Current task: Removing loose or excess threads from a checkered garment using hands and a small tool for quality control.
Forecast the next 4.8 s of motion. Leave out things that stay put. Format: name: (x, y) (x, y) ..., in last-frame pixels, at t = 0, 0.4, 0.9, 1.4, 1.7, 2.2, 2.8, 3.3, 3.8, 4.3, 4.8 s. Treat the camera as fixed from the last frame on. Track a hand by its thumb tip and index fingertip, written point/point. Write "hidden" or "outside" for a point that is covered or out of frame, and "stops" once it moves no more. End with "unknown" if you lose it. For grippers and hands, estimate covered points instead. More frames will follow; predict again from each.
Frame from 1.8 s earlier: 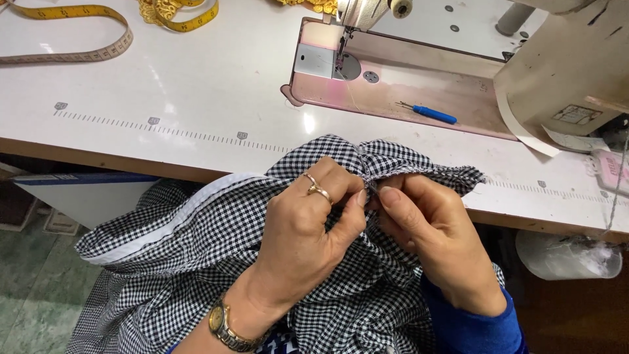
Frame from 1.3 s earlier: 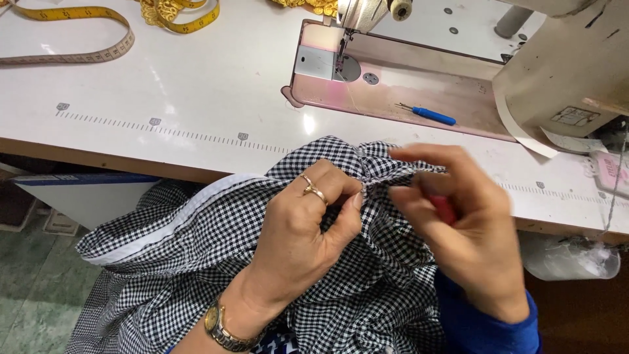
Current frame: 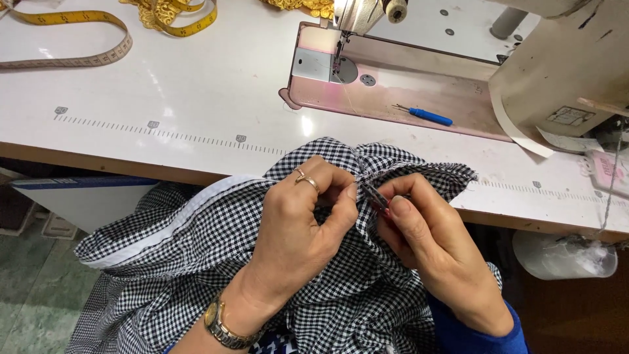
red thread snips: (386, 211) (384, 208) (396, 195) (408, 182) (412, 186) (393, 206) (386, 204) (383, 205) (383, 205) (399, 191) (414, 176)
left hand: (351, 188)/(350, 196) (351, 191)/(352, 197) (348, 191)/(350, 200) (342, 189)/(341, 199) (347, 188)/(349, 196) (345, 184)/(347, 192) (343, 183)/(348, 193) (346, 182)/(346, 196) (349, 183)/(350, 197) (358, 193)/(355, 203) (338, 186)/(338, 198)
right hand: (394, 201)/(379, 210) (388, 194)/(376, 210) (381, 195)/(379, 214) (372, 179)/(374, 183) (378, 180)/(378, 180) (401, 192)/(380, 194) (396, 197)/(377, 201) (390, 191)/(374, 198) (391, 191)/(377, 201) (374, 184)/(375, 202) (376, 173)/(378, 182)

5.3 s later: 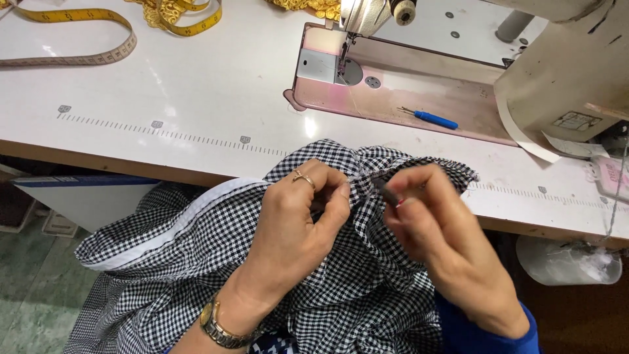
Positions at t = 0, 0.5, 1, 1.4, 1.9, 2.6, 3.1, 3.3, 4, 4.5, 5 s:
red thread snips: (395, 204) (379, 207) (381, 208) hidden hidden hidden (411, 191) (408, 189) (380, 207) (377, 205) (392, 190)
left hand: (344, 187)/(345, 199) (346, 190)/(345, 201) (349, 192)/(348, 200) (351, 195)/(351, 202) (353, 197)/(353, 203) (356, 201)/(356, 207) (343, 197)/(343, 203) (338, 192)/(337, 203) (340, 187)/(341, 196) (342, 190)/(342, 200) (343, 193)/(345, 205)
right hand: (404, 202)/(390, 196) (388, 204)/(376, 208) (387, 194)/(379, 210) (377, 192)/(383, 217) (378, 189)/(397, 221) (382, 192)/(389, 226) (376, 185)/(374, 185) (374, 184)/(373, 185) (389, 205)/(377, 206) (385, 199)/(377, 209) (401, 186)/(394, 192)

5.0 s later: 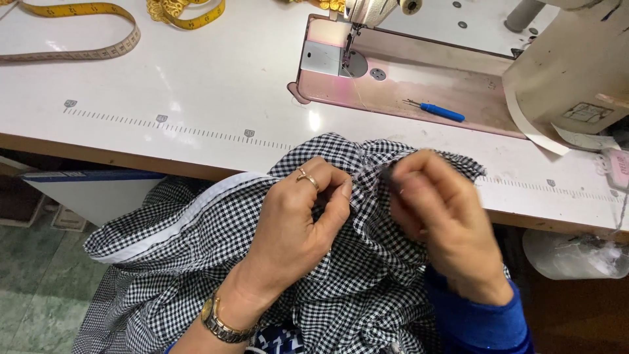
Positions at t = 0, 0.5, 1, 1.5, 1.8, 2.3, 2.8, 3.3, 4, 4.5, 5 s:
black-and-white checkered garment: (291, 248) (300, 252) (304, 255) (313, 252) (321, 258) (293, 265) (317, 243) (311, 259) (300, 264) stops
red thread snips: (393, 183) (403, 178) (494, 134) (488, 140) (499, 154) stops
blue seam ripper: (436, 111) (436, 111) (436, 111) (436, 111) (436, 111) (436, 111) (436, 111) (470, 96) (443, 170) (417, 238) (416, 239)
left hand: (344, 186)/(345, 198) (350, 176)/(345, 169) (340, 171)/(341, 177) (339, 173)/(341, 176) (322, 177)/(324, 186) (328, 211)/(319, 205) (348, 204)/(343, 206) (354, 206)/(353, 195) (353, 202)/(363, 191) (351, 201)/(362, 189) (343, 195)/(357, 193)
right hand: (402, 179)/(396, 185) (372, 175)/(382, 185) (488, 130)/(492, 119) (515, 124)/(501, 116) (450, 186)/(439, 167) (444, 188)/(436, 188) (457, 142)/(444, 130) (462, 108)/(457, 85) (395, 211)/(380, 190) (382, 212)/(373, 187) (382, 211)/(370, 195)

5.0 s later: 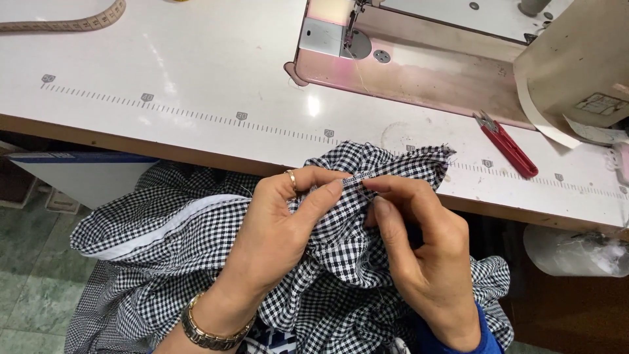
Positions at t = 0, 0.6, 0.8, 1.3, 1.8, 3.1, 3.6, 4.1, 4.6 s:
left hand: (341, 183)/(356, 181) (340, 184)/(353, 182) (341, 186)/(353, 183) (344, 184)/(354, 184) (344, 184)/(353, 190) (344, 192)/(353, 194) (336, 182)/(352, 179) stops
right hand: (382, 202)/(370, 184) (383, 202)/(371, 183) (382, 201)/(370, 183) (379, 201)/(370, 184) (377, 205)/(367, 188) (357, 200)/(351, 190) (388, 195)/(376, 176) (374, 204)/(365, 178) (373, 203)/(364, 177)

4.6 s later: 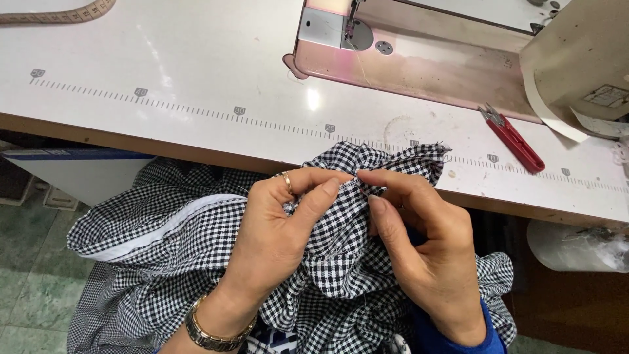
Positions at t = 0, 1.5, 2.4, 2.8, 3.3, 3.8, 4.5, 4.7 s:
black-and-white checkered garment: (287, 255) (286, 261) (276, 262) (272, 260) (267, 261) stops
blue seam ripper: hidden (403, 195) (480, 128) (443, 173) (391, 238) (390, 238) (383, 241) (382, 241)
left hand: (336, 182)/(351, 178) (349, 199)/(351, 195) (320, 190)/(327, 196) (313, 191)/(324, 188) (305, 186)/(321, 186) (307, 189)/(323, 185) (291, 180)/(321, 192) (302, 187)/(319, 199)
right hand: (374, 202)/(364, 175) (359, 189)/(355, 185) (455, 116)/(462, 119) (415, 180)/(381, 173) (347, 210)/(339, 185) (346, 210)/(341, 184) (341, 213)/(334, 188) (340, 212)/(334, 188)

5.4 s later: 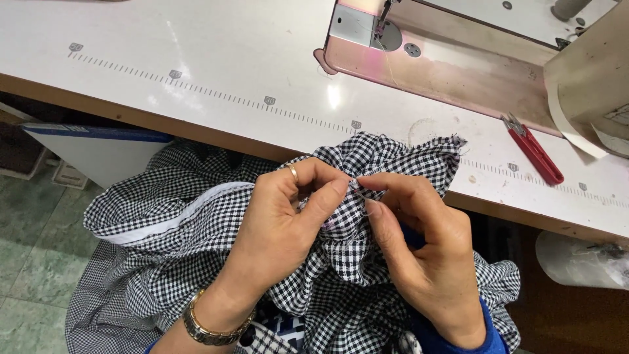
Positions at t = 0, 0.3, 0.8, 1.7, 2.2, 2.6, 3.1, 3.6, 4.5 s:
blue seam ripper: (414, 237) (413, 238) (399, 228) (426, 237) (423, 235) (418, 231) (424, 216) (431, 200) hidden
left hand: (345, 181)/(351, 190) (345, 180)/(352, 192) (354, 191)/(355, 207) (342, 182)/(359, 181) (343, 183)/(358, 183) (347, 186)/(360, 187) (358, 196)/(357, 194) (350, 196)/(355, 193) (317, 184)/(336, 198)
right hand: (371, 205)/(367, 184) (372, 206)/(366, 186) (367, 196)/(364, 189) (382, 206)/(373, 181) (379, 203)/(373, 182) (378, 200)/(372, 183) (459, 162)/(442, 163) (382, 185)/(392, 192) (411, 197)/(372, 187)

